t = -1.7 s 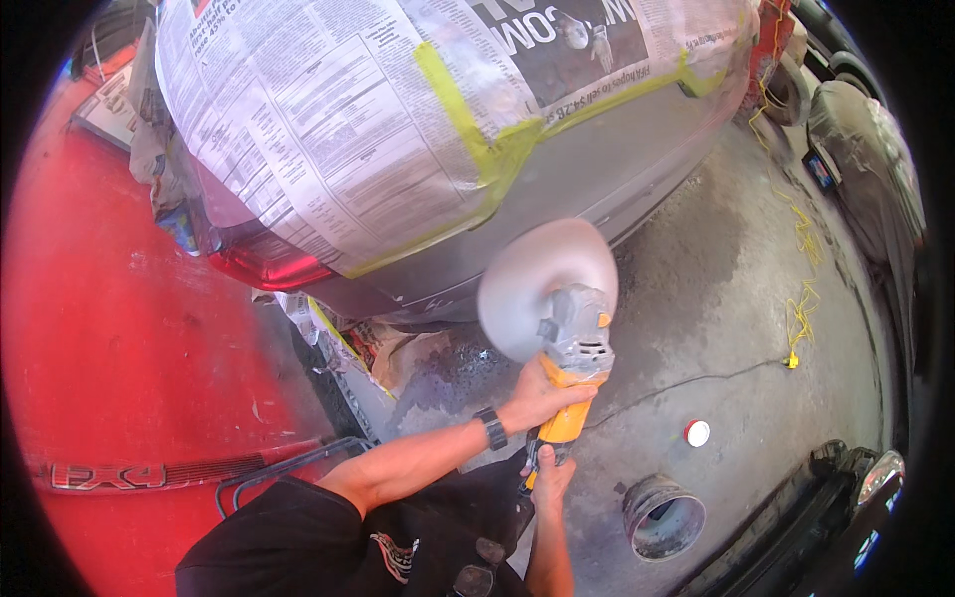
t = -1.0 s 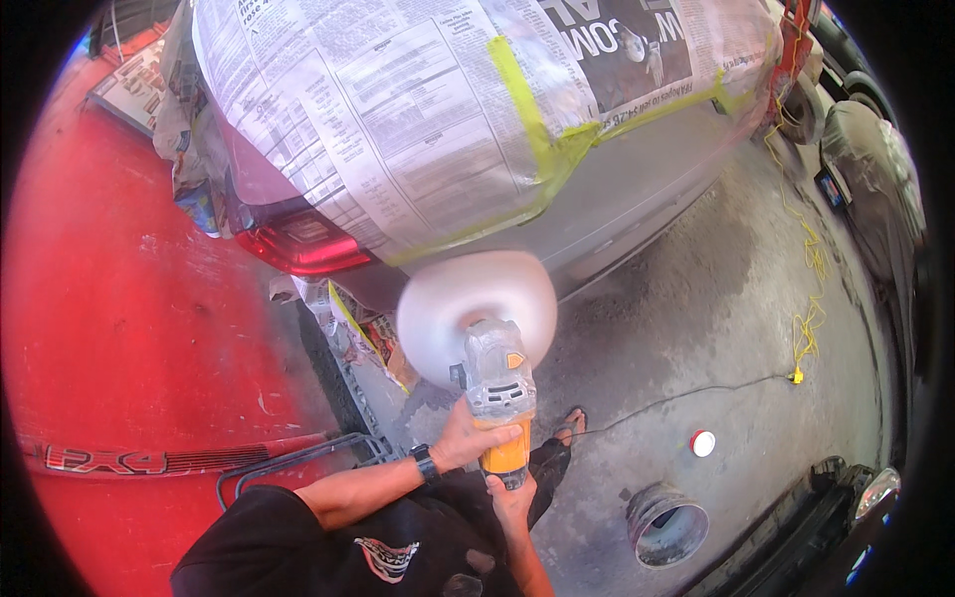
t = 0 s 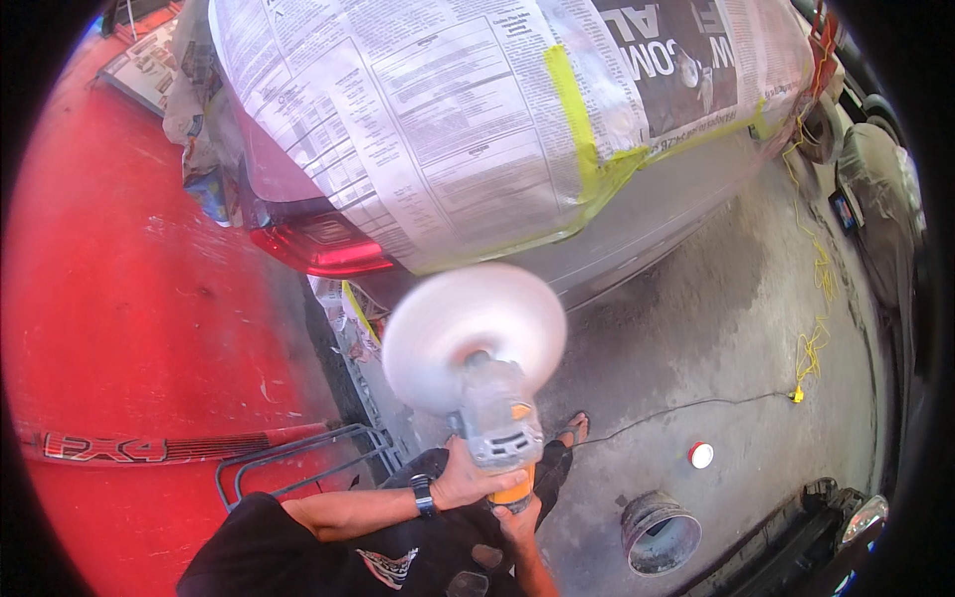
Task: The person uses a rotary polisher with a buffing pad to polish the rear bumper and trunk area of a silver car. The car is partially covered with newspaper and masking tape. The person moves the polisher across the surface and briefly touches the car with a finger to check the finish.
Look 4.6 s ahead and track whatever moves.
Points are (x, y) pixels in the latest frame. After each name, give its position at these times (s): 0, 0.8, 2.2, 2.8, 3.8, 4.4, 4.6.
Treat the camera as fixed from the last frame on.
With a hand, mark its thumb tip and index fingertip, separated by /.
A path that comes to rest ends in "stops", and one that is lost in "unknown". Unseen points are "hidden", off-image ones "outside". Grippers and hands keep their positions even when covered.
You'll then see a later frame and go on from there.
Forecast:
yellow rotary polisher with white buffing pad: (497, 418) (480, 354) (361, 330) (340, 331) (307, 327) (310, 331) (277, 313)
left hand: (524, 474)/(521, 435) (481, 448)/(482, 402) (377, 430)/(387, 377) (367, 427)/(373, 378) (317, 417)/(334, 369) (326, 420)/(341, 368) (318, 413)/(330, 359)
right hand: (495, 507)/(504, 480) (428, 463)/(395, 423) (301, 426)/(283, 392) (286, 404)/(284, 376) (264, 404)/(258, 379) (264, 401)/(260, 368) (257, 398)/(240, 361)

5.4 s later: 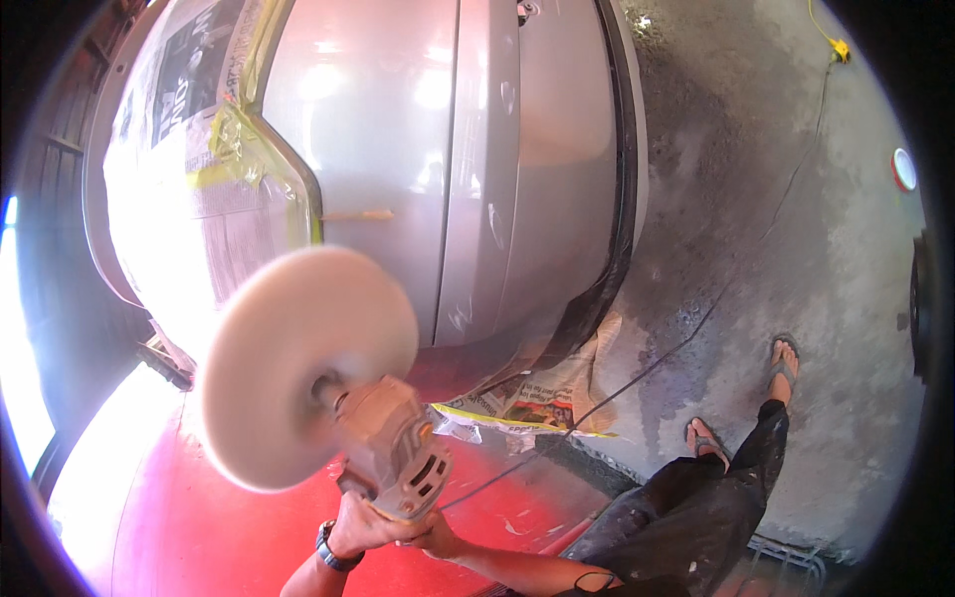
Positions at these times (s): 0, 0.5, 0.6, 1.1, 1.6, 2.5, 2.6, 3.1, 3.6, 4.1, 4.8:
yellow rotary polisher with white buffing pad: (385, 443) (406, 398) (397, 430) (405, 455) (408, 464) (650, 277) (661, 286) (644, 338) (502, 498) (459, 524) (467, 516)
small strip of yellow masking tape: (360, 216) (360, 216) (360, 216) (360, 216) (360, 216) (360, 216) (360, 216) (360, 216) (360, 216) (409, 200) (401, 260)
left hand: (429, 527)/(413, 466) (447, 496)/(435, 436) (444, 514)/(428, 456) (445, 530)/(431, 479) (443, 536)/(430, 476) (681, 415)/(676, 347) (695, 420)/(698, 351) (666, 484)/(679, 382) (512, 590)/(528, 517) (491, 594)/(495, 556) (497, 588)/(503, 550)
right hand: (400, 543)/(393, 525) (435, 530)/(410, 512) (434, 544)/(412, 527) (420, 547)/(413, 531) (419, 550)/(413, 523) (662, 485)/(627, 472) (674, 493)/(655, 478) (754, 474)/(699, 467) (440, 220)/(417, 158) (411, 201)/(421, 195) (411, 224)/(411, 227)

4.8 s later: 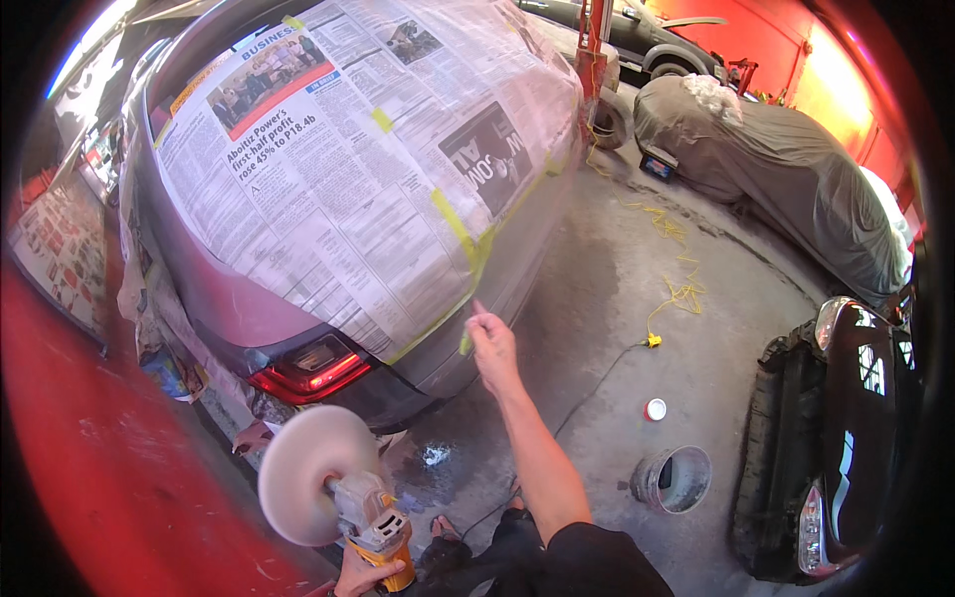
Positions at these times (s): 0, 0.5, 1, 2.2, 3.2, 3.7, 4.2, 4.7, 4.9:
yellow rotary polisher with white buffing pad: (366, 512) (356, 507) (420, 491) (495, 411) (520, 359) (488, 385) (525, 329) (558, 289) (574, 265)
small strip of yellow masking tape: (466, 342) (489, 417) hidden hidden hidden hidden hidden hidden hidden
left hand: (403, 568)/(393, 542) (394, 562)/(381, 521) (432, 553)/(433, 513) (535, 445)/(520, 421) (554, 392)/(538, 380) (523, 418)/(507, 409) (552, 363)/(539, 358) (582, 314)/(570, 311) (593, 288)/(581, 289)
right hand: (465, 326)/(459, 326) (492, 404)/(499, 411) (546, 553)/(555, 544) (533, 485)/(520, 484) (541, 440)/(507, 458) (503, 463)/(464, 478) (530, 407)/(495, 425) (572, 354)/(544, 375) (589, 326)/(562, 350)

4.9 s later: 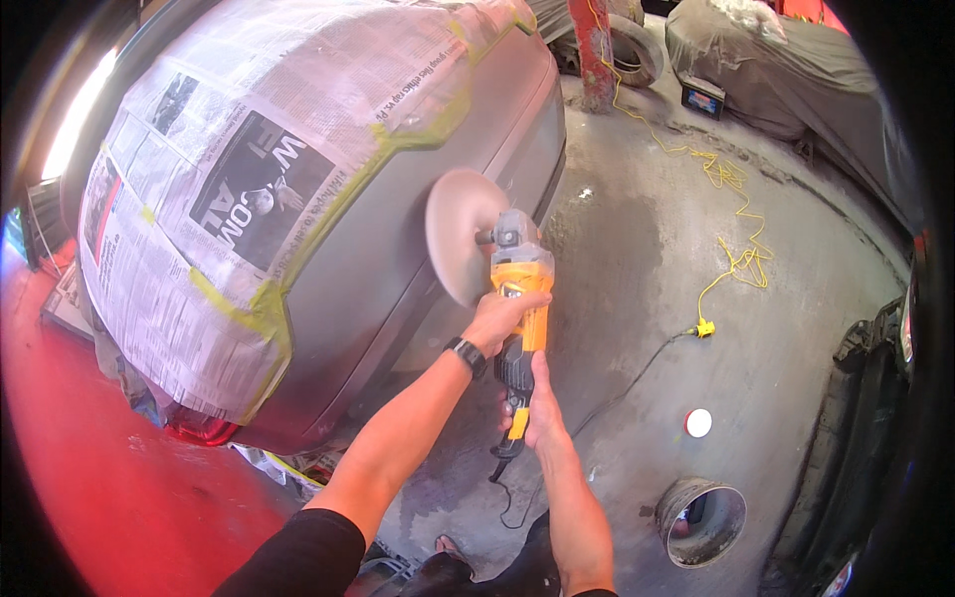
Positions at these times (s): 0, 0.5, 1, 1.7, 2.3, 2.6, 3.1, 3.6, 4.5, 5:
yellow rotary polisher with white buffing pad: (516, 266) (431, 421) (407, 445) (470, 415) (449, 393) (443, 393) (445, 397) (451, 394) (448, 382) (449, 386)
left hand: (542, 300)/(534, 298) (448, 471)/(440, 451) (430, 496)/(423, 472) (494, 466)/(485, 421) (486, 466)/(481, 416) (472, 472)/(470, 429) (475, 473)/(475, 431) (478, 471)/(480, 434) (468, 477)/(465, 429) (477, 461)/(467, 423)
right hand: (542, 357)/(503, 389) (446, 508)/(411, 519) (431, 531)/(408, 537) (508, 497)/(519, 472) (512, 477)/(522, 457) (520, 476)/(534, 455) (522, 478)/(535, 469) (533, 476)/(547, 468) (545, 449)/(551, 440) (513, 447)/(509, 432)

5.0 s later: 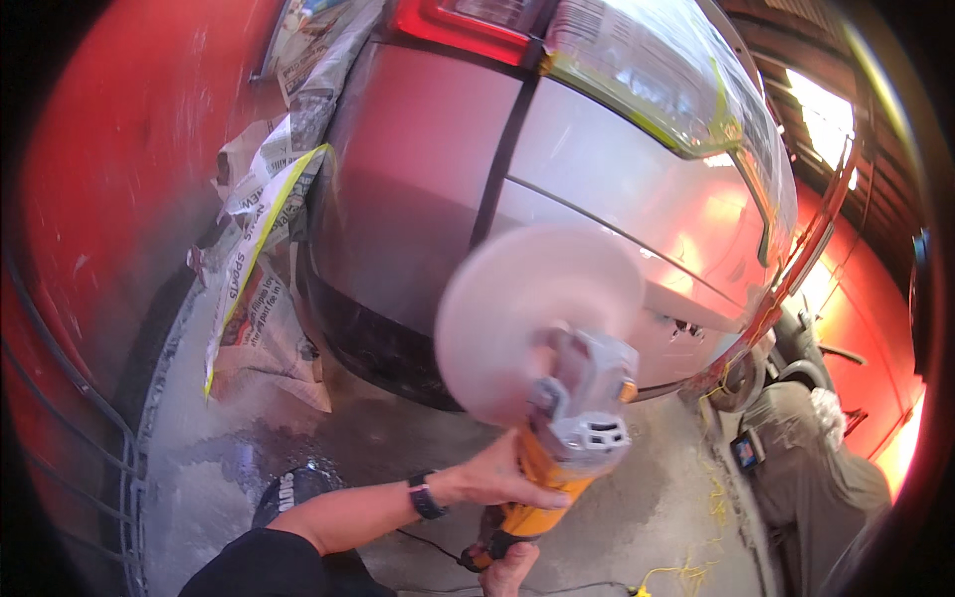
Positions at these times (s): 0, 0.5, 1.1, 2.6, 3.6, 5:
yellow rotary polisher with white buffing pad: (577, 400) (282, 346) (559, 397) (346, 247) (506, 424) (536, 418)
left hand: (564, 505)/(580, 450) (343, 510)/(379, 398) (546, 493)/(557, 433) (317, 401)/(374, 320) (503, 514)/(517, 458) (540, 510)/(549, 466)
right hand: (514, 540)/(498, 522) (343, 515)/(360, 465) (498, 525)/(473, 493) (283, 414)/(297, 377) (429, 532)/(414, 516) (513, 550)/(480, 535)

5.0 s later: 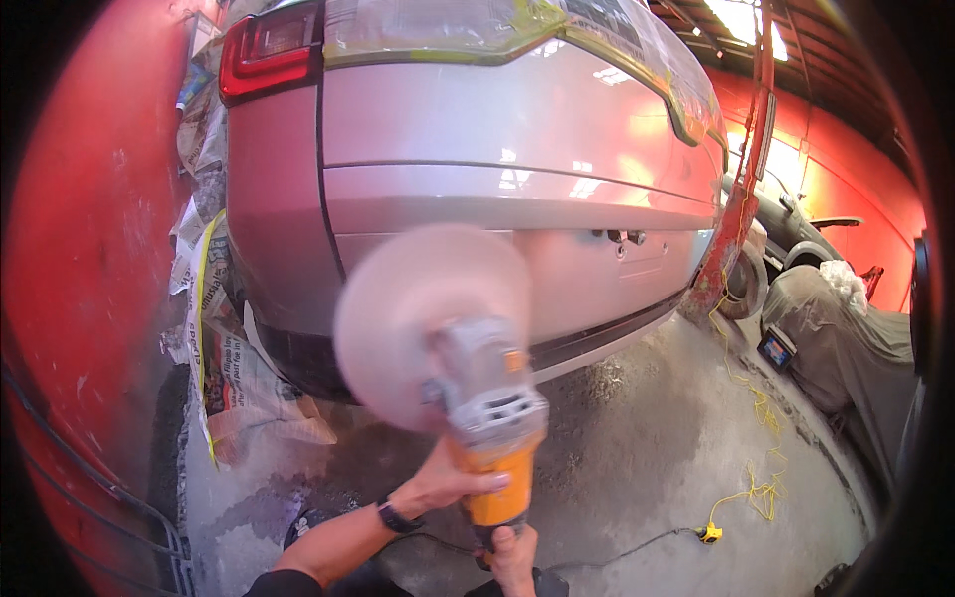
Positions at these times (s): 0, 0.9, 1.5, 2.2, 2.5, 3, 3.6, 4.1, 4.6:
yellow rotary polisher with white buffing pad: (483, 385) (268, 503) (306, 513) (317, 530) (339, 545) (292, 506) (296, 496) (327, 498) (332, 496)
left hand: (507, 480)/(512, 431) (277, 557)/(319, 507) (286, 557)/(355, 525) (298, 573)/(354, 549) (356, 589)/(357, 562) (260, 535)/(329, 514) (277, 520)/(333, 501) (294, 509)/(350, 501) (294, 506)/(351, 501)
right hand: (502, 530)/(480, 522) (391, 560)/(397, 538) (424, 512)/(429, 496) (595, 571)/(606, 573) outside outside outside outside outside

